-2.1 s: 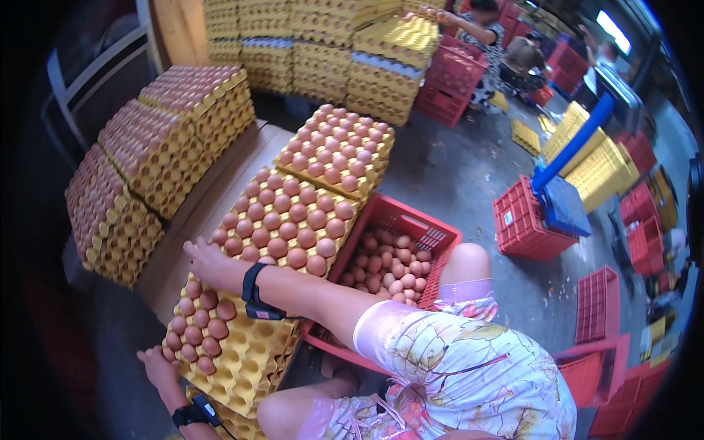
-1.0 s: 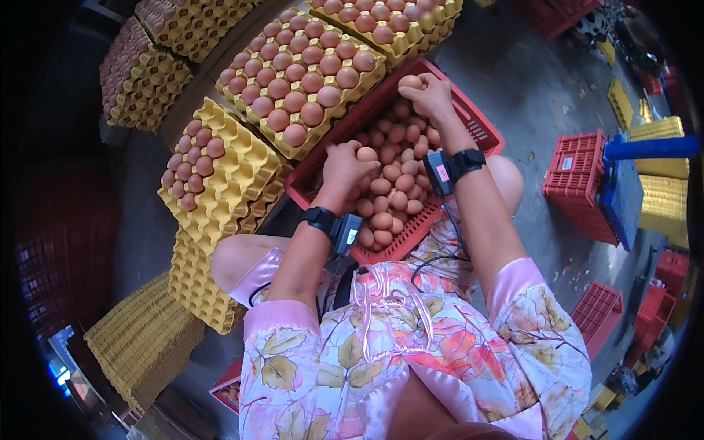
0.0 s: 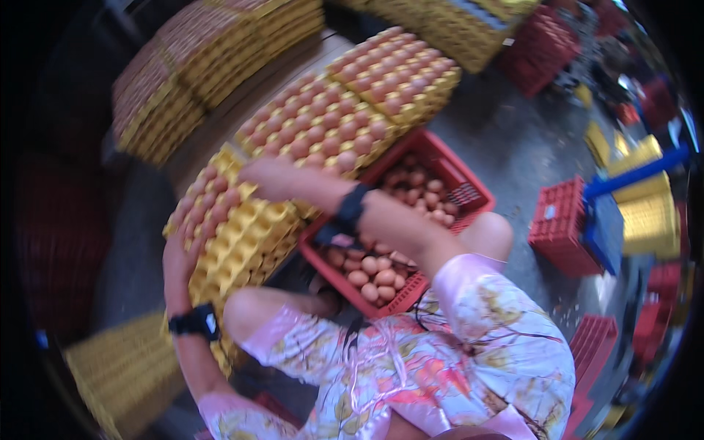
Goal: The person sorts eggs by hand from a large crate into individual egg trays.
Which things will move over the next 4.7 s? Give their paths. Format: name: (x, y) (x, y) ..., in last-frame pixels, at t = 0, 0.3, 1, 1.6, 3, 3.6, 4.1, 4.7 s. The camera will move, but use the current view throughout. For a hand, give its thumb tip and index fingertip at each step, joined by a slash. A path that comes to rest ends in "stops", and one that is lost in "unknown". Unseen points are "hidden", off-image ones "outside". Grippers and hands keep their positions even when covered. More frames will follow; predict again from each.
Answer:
handful of brown eggs: (185, 229) (187, 237) (187, 230) (176, 227) (365, 225) hidden hidden hidden
handful of brown eggs: (220, 185) (215, 187) (209, 183) (204, 180) (393, 203) hidden hidden hidden
left hand: (203, 241)/(196, 223) (201, 261)/(195, 250) (187, 245)/(181, 219) (179, 241)/(173, 224) (378, 237)/(372, 220) (264, 235)/(254, 221) (217, 236)/(208, 225) (203, 219)/(195, 212)
right hand: (243, 204)/(233, 196) (223, 209)/(222, 203) (212, 212)/(206, 199) (210, 187)/(210, 178) (379, 208)/(393, 186) (314, 196)/(312, 189) (228, 222)/(212, 216) (212, 211)/(201, 206)

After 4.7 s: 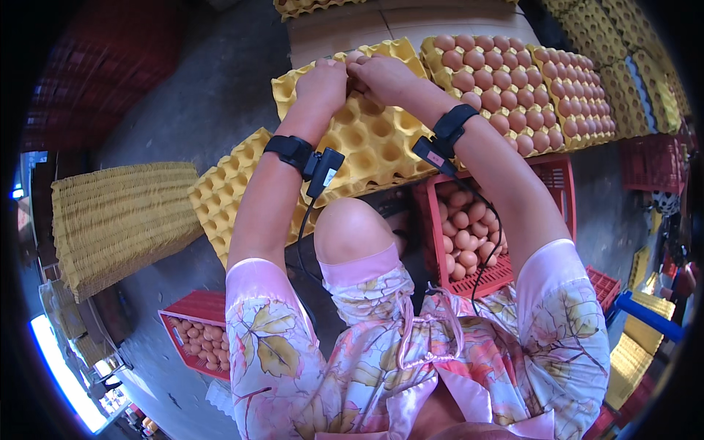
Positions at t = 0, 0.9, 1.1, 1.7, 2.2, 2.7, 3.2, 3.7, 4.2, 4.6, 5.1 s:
handful of brown eggs: (329, 69) (435, 113) (500, 239) hidden hidden hidden hidden hidden hidden hidden hidden
handful of brown eggs: (356, 64) (512, 157) (524, 226) hidden hidden hidden hidden hidden hidden hidden hidden
handful of brown eggs: hidden hidden hidden hidden hidden hidden (476, 143) (477, 145) (472, 135) (473, 143) (499, 126)
handful of brown eggs: hidden hidden hidden hidden hidden hidden (551, 136) (542, 130) (543, 124) (546, 133) (528, 127)
left hand: (343, 87)/(336, 74) (439, 136)/(438, 107) (488, 250)/(496, 228) (502, 232)/(499, 212) (511, 223)/(510, 224) (514, 219)/(513, 221) (474, 153)/(472, 132) (474, 153)/(479, 135) (478, 161)/(477, 132) (473, 143)/(475, 130) (488, 134)/(485, 128)
right hand: (360, 86)/(351, 73) (515, 143)/(491, 126) (519, 231)/(519, 213) (542, 190)/(531, 190) (589, 226)/(583, 227) (569, 238)/(563, 239) (550, 137)/(553, 122) (546, 108)/(538, 109) (540, 133)/(536, 107) (545, 137)/(544, 115) (529, 126)/(522, 112)

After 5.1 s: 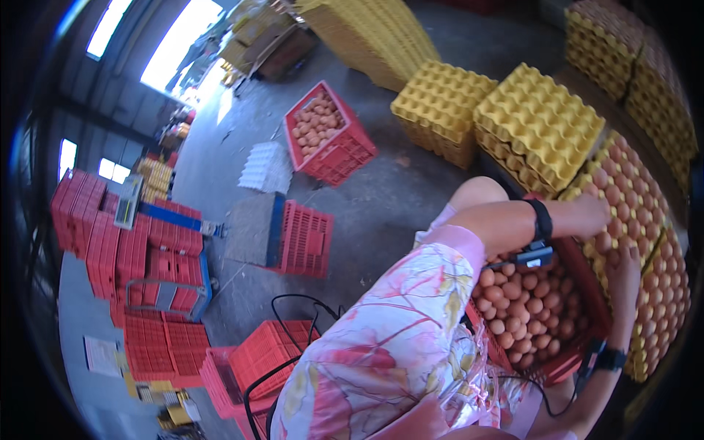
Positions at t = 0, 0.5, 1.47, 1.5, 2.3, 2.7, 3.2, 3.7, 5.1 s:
handful of brown eggs: (601, 236) (573, 275) (516, 332) (515, 333) hidden hidden hidden hidden hidden
handful of brown eggs: (616, 258) (620, 230) (541, 334) (542, 333) hidden hidden hidden hidden hidden
handful of brown eggs: hidden hidden hidden hidden (592, 161) (599, 176) (613, 191) (551, 323) hidden
handful of brown eggs: hidden hidden hidden hidden (658, 254) (629, 238) (619, 229) (565, 333) hidden
handful of brown eggs: hidden hidden hidden hidden hidden hidden hidden (632, 228) (629, 196)
left hand: (589, 230)/(592, 226) (593, 203)/(606, 190) (509, 340)/(522, 333) (509, 338)/(520, 331) (608, 161)/(602, 160) (596, 180)/(606, 170) (606, 201)/(617, 184) (542, 329)/(556, 321) (610, 165)/(621, 160)
right hand: (617, 260)/(622, 241) (606, 252)/(611, 230) (525, 359)/(531, 342) (525, 359)/(530, 342) (666, 242)/(662, 238) (627, 240)/(631, 225) (619, 231)/(622, 228) (555, 343)/(560, 336) (636, 194)/(639, 178)

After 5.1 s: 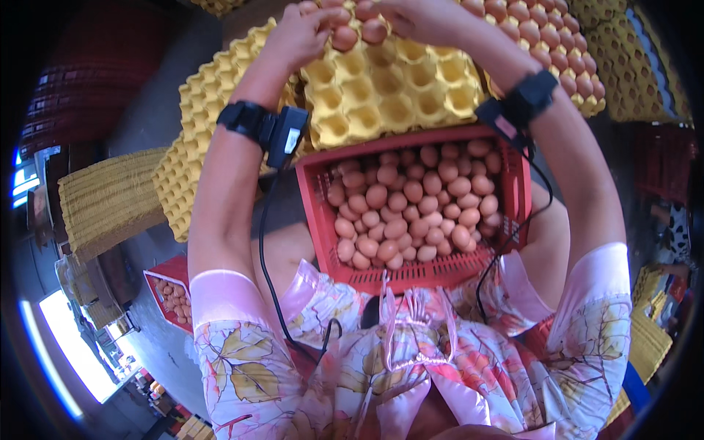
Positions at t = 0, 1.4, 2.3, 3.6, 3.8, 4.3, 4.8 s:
handful of brown eggs: hidden (325, 11) (324, 13) (380, 138) (385, 195) (382, 212) hidden
handful of brown eggs: hidden (441, 11) outside (496, 173) (488, 174) hidden hidden
handful of brown eggs: hidden hidden outside hidden hidden outside (378, 4)
left hand: (331, 31)/(337, 11) (416, 25)/outside (322, 31)/(326, 17) (369, 154)/(392, 118) (371, 221)/(388, 202) (370, 235)/(384, 222) (356, 23)/(358, 3)
right hand: (384, 16)/outside (454, 34)/(442, 17) (435, 4)/outside (510, 195)/(499, 186) (501, 193)/(488, 183) (413, 5)/outside (382, 10)/outside

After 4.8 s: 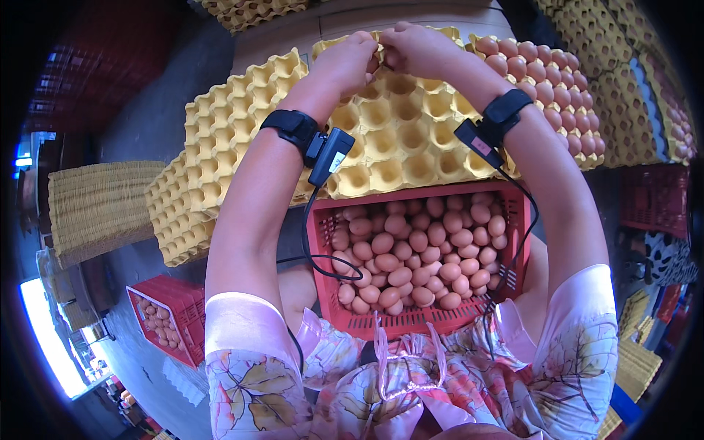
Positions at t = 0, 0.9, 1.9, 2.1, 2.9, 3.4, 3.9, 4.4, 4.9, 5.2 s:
handful of brown eggs: (392, 53) (503, 130) (431, 269) (435, 268) hidden hidden hidden hidden hidden hidden
handful of brown eggs: (371, 57) hidden (384, 79) (383, 110) (378, 222) hidden hidden hidden hidden hidden
handful of brown eggs: hidden hidden hidden hidden (539, 171) (539, 171) (539, 171) (539, 171) (539, 171) (524, 151)
left hand: (369, 72)/(373, 50) (371, 40)/(363, 23) (378, 79)/(363, 44) (392, 87)/(381, 59) (392, 222)/(386, 200) (404, 223)/(391, 194) (404, 227)/(392, 200) (400, 227)/(392, 199) (425, 206)/(414, 193) (499, 156)/(502, 125)
right hand: (395, 60)/(392, 46) (473, 148)/(449, 125) (439, 286)/(418, 278) (442, 287)/(428, 275) (460, 258)/(444, 244) (482, 256)/(480, 244) (476, 261)/(471, 241) (465, 245)/(460, 228) (498, 199)/(491, 180) (587, 139)/(585, 128)

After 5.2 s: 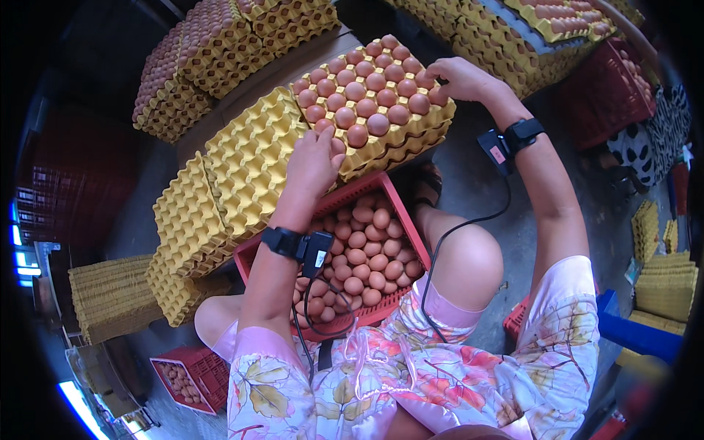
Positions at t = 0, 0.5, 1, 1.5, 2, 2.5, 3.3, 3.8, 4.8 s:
handful of brown eggs: (332, 143) (328, 128) (358, 131) (352, 201) (347, 260) (370, 254) stops
handful of brown eggs: (438, 95) (443, 54) (420, 98) (403, 175) (384, 247) hidden hidden hidden hidden
handful of brown eggs: hidden hidden (319, 122) (319, 122) (319, 122) (319, 122) (338, 109) hidden hidden
handful of brown eggs: hidden hidden hidden hidden hidden (379, 98) (407, 88) hidden hidden
left hand: (342, 157)/(332, 133) (324, 109)/(325, 111) (364, 131)/(359, 117) (376, 113)/(371, 105) (357, 267)/(347, 249) (325, 147)/(313, 124) (357, 121)/(350, 104) (376, 97)/(368, 86) (278, 234)/(273, 231)
right hand: (436, 89)/(429, 82) (443, 45)/(437, 44) (428, 104)/(410, 87) (395, 107)/(389, 98) (405, 258)/(388, 255) (383, 101)/(374, 90) (411, 87)/(398, 81) (390, 92)/(382, 82) (338, 226)/(317, 221)

